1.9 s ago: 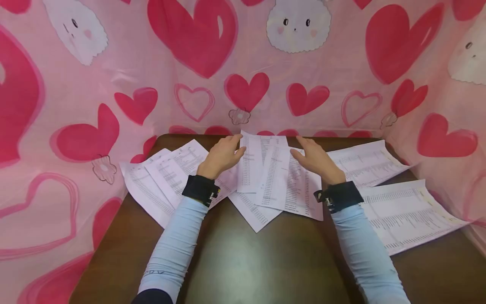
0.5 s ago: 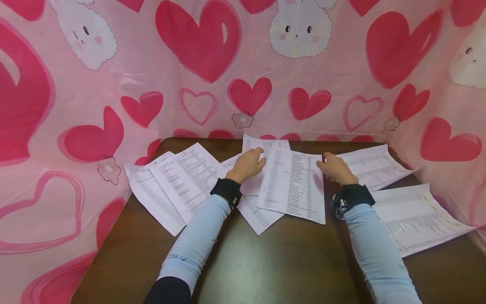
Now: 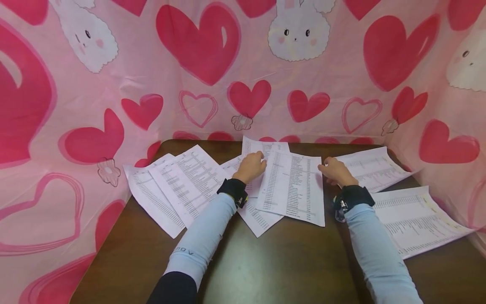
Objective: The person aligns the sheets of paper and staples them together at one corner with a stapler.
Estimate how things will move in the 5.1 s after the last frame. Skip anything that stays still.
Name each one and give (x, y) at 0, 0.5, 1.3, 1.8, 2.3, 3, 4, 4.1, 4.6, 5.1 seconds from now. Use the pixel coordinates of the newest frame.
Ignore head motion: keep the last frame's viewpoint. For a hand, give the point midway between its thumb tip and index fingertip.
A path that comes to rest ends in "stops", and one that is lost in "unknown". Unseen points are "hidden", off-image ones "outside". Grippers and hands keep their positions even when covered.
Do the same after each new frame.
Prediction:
printed paper sheet: (293, 186) (293, 186) (292, 186) (291, 184) (287, 179) (281, 175) (271, 174) (271, 175) (266, 180) (266, 188)
left hand: (262, 160) (263, 164) (262, 168) (261, 162) (257, 158) (249, 162) (234, 156) (233, 155) (231, 151) (228, 160)
right hand: (321, 166) (320, 170) (319, 171) (315, 165) (314, 158) (307, 152) (298, 152) (298, 152) (294, 156) (294, 164)

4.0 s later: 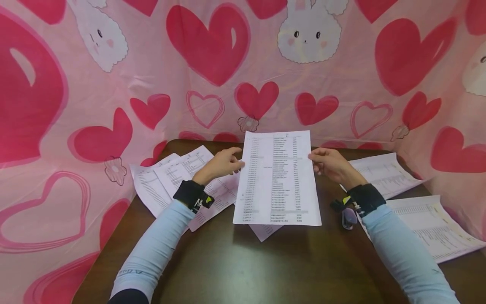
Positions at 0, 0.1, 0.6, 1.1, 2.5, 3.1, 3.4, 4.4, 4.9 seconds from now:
printed paper sheet: (277, 177) (277, 177) (273, 182) (272, 191) (273, 226) (273, 240) (274, 242) (272, 252) (273, 254)
left hand: (240, 158) (240, 156) (237, 152) (234, 161) (228, 194) (228, 207) (229, 210) (234, 217) (235, 216)
right hand: (305, 155) (305, 156) (301, 159) (301, 167) (303, 198) (302, 212) (302, 215) (302, 224) (301, 225)

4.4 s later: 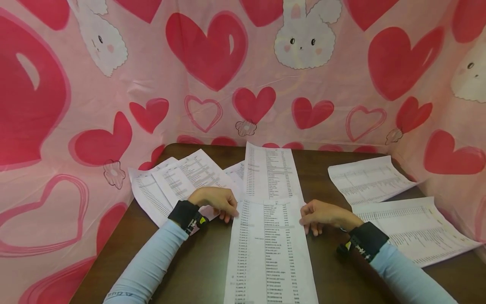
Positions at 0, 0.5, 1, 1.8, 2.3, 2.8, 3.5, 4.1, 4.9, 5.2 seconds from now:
left hand: (232, 220) (233, 218) (237, 200) (241, 177) (242, 170) (239, 159) (242, 155) (241, 161) (240, 169) (239, 171)
right hand: (299, 227) (298, 227) (297, 212) (289, 190) (287, 177) (291, 166) (296, 163) (295, 165) stops

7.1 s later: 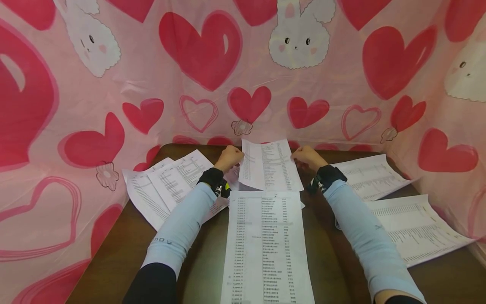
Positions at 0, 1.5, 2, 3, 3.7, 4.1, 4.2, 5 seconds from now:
printed paper sheet: (269, 166) (268, 163) (266, 160) (268, 171) (265, 183) (264, 189) (264, 191) (264, 203)
left hand: (239, 158) (231, 159) (232, 159) (231, 169) (227, 180) (226, 186) (226, 188) (225, 201)
right hand: (290, 159) (293, 155) (294, 155) (296, 165) (295, 178) (295, 183) (296, 185) (296, 196)

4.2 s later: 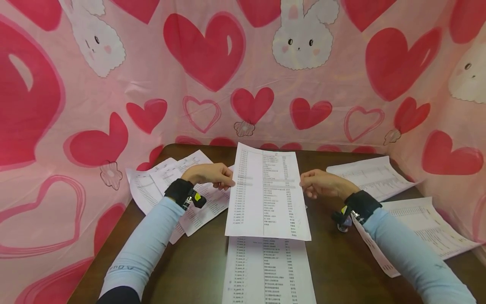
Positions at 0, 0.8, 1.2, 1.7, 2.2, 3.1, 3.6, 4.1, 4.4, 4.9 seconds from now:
printed paper sheet: (267, 192) (266, 203) (266, 210) (266, 217) (266, 227) (266, 238) stops
left hand: (228, 188) (227, 201) (227, 207) (227, 212) (226, 221) (226, 232) (224, 233) (223, 224) (226, 213) (222, 194)
right hand: (298, 186) (298, 197) (298, 203) (298, 209) (300, 218) (300, 230) (302, 232) (298, 215) (291, 210) (274, 198)

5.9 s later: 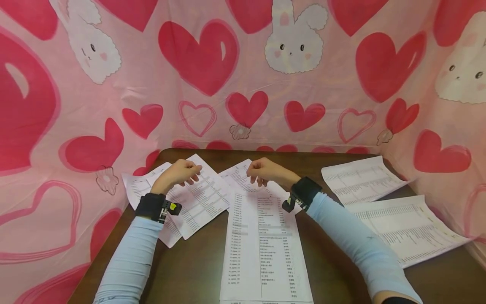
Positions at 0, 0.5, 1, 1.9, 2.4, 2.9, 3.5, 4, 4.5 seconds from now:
left hand: (196, 172) (183, 164) (167, 165) (155, 176) (151, 178) (152, 184) (148, 188) (155, 188) (157, 181)
right hand: (243, 177) (235, 172) (227, 173) (223, 175) (224, 176) (221, 180) stops

